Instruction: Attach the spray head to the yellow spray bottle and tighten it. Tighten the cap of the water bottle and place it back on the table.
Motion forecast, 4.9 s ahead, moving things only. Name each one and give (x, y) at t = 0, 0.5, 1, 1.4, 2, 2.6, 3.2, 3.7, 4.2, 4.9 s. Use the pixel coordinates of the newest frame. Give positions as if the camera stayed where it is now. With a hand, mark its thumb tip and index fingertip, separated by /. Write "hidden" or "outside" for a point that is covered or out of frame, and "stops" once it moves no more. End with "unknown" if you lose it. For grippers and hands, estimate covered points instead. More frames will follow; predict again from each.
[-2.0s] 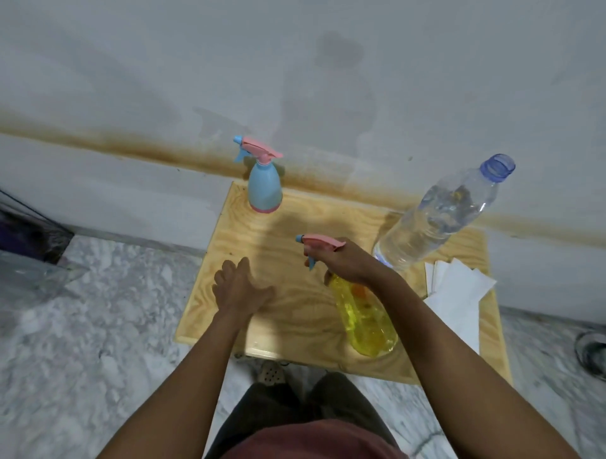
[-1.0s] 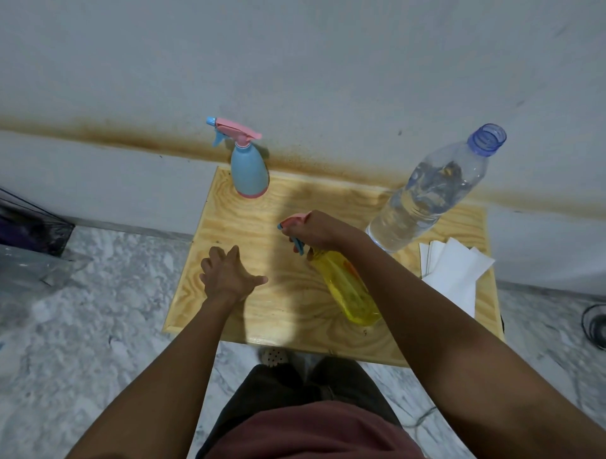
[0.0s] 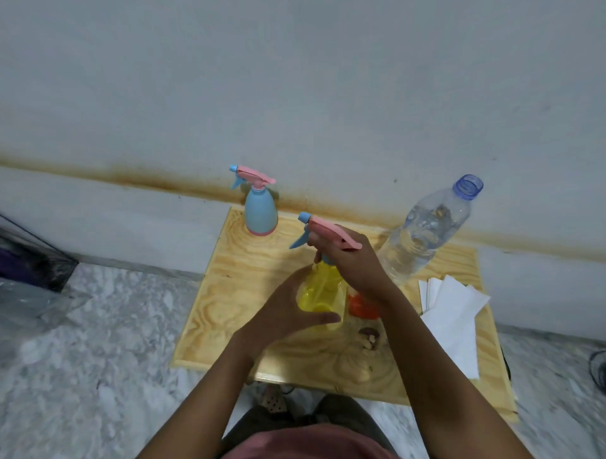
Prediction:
yellow spray bottle: (325, 282) (314, 246) (305, 212) (301, 213) (302, 211) stops
clear plastic water bottle: (426, 230) (426, 230) (426, 230) (426, 230) (426, 230) (426, 230) (429, 237) (430, 242) stops
blue bottle cap: hidden hidden hidden hidden hidden (411, 333) (406, 340) (448, 295) (499, 182) (481, 182)
left hand: (337, 315)/(323, 269) (332, 269)/(306, 234) (314, 228)/(299, 203) (310, 226)/(294, 204) (309, 225)/(298, 206) (387, 240)/(363, 208) (462, 228)/(432, 189) (464, 232)/(438, 195) (463, 231)/(430, 190) (463, 229)/(439, 188)
right hand: (312, 236)/(309, 235) (315, 227)/(321, 217) (309, 199)/(311, 190) (304, 197)/(310, 190) (313, 204)/(316, 195) (406, 281)/(401, 274) (405, 336)/(403, 332) (435, 298)/(438, 283) (482, 185)/(478, 165) (467, 186)/(465, 165)

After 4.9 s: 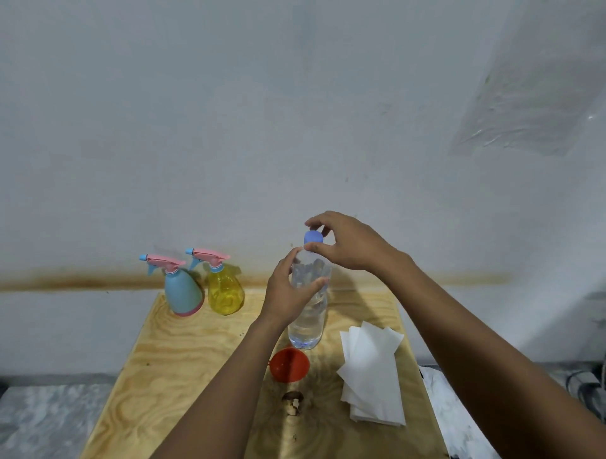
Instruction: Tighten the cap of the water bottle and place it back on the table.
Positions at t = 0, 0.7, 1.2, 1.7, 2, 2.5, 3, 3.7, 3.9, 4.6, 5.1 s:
clear plastic water bottle: (310, 293) (309, 294) (309, 293) (309, 292) (309, 293) (308, 292) (309, 289) (308, 289) (311, 290) (306, 259) (305, 258)
blue bottle cap: (313, 238) (312, 239) (313, 241) (313, 239) (314, 240) (311, 241) (312, 240) (311, 242) (316, 244) (307, 215) (309, 215)
red funnel: (289, 365) (289, 365) (289, 365) (289, 365) (289, 365) (289, 365) (289, 365) (290, 366) (283, 361) (270, 293) (268, 304)
left hand: (325, 277)/(304, 247) (324, 276)/(301, 249) (325, 277)/(303, 250) (326, 277)/(302, 249) (326, 278)/(300, 247) (326, 278)/(303, 248) (294, 324)/(270, 290) (277, 357)/(282, 359) (270, 353)/(277, 351) (270, 304)/(267, 308) (268, 317)/(265, 319)
right hand: (305, 243)/(308, 227) (308, 244)/(303, 232) (308, 249)/(301, 234) (308, 245)/(305, 223) (300, 241)/(308, 231) (299, 244)/(304, 229) (309, 305)/(329, 271) (293, 294)/(309, 271) (299, 296)/(320, 268) (293, 258)/(315, 235) (292, 257)/(315, 234)

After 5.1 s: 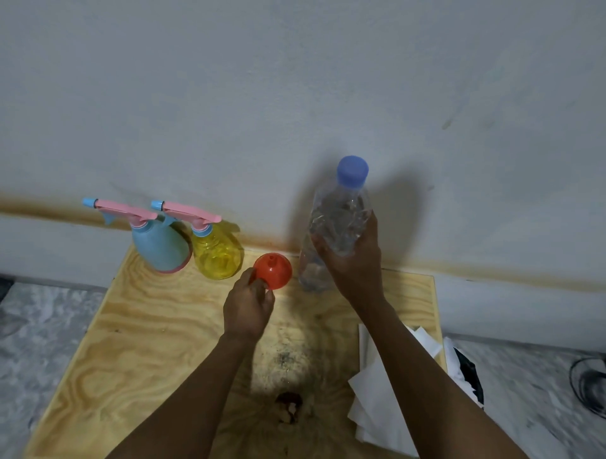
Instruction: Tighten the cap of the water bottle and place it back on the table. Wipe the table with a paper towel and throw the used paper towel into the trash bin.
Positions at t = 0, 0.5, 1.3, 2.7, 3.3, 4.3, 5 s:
white paper towel: (377, 383) (377, 383) (377, 383) (410, 377) (419, 390) (439, 409) (404, 407)
left hand: (270, 292)/(266, 293) (272, 294)/(262, 290) (321, 383)/(300, 330) (322, 382)/(302, 332) (373, 431)/(366, 388) (366, 413)/(362, 399) (369, 404)/(375, 374)
right hand: (314, 235)/(355, 202) (315, 238)/(363, 201) (382, 394)/(414, 379) (431, 379)/(419, 375) (442, 382)/(430, 386) (471, 384)/(459, 379) (423, 381)/(419, 371)

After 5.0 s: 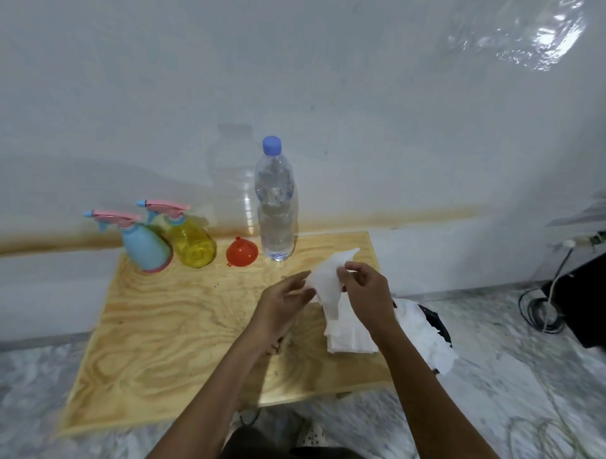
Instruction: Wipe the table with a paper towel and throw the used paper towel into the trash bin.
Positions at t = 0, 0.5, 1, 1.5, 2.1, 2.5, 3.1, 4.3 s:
white paper towel: (329, 278) (243, 302) (181, 320) (160, 326) (165, 315) (165, 315) (155, 305) (142, 332)
left hand: (313, 292)/(313, 272) (232, 301)/(235, 289) (139, 335)/(135, 324) (137, 342)/(115, 319) stops
right hand: (342, 267)/(340, 264) (244, 290)/(248, 288) (190, 306)/(187, 306) (168, 313)/(162, 303) (159, 327)/(166, 315) (155, 332)/(167, 322) (157, 315)/(153, 308) (153, 333)/(149, 322)

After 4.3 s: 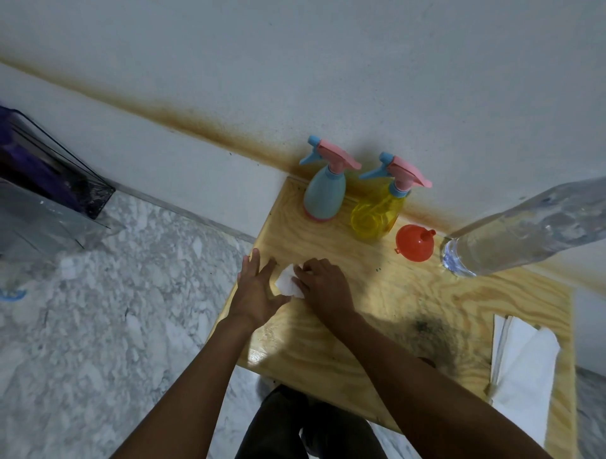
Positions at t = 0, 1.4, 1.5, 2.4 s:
white paper towel: (291, 281) (465, 326) (505, 348) outside
left hand: (291, 295)/(270, 257) (426, 316)/(418, 290) (468, 339)/(460, 310) (545, 403)/(529, 367)
right hand: (300, 287)/(300, 274) (484, 323)/(472, 332) (531, 347)/(514, 350) outside

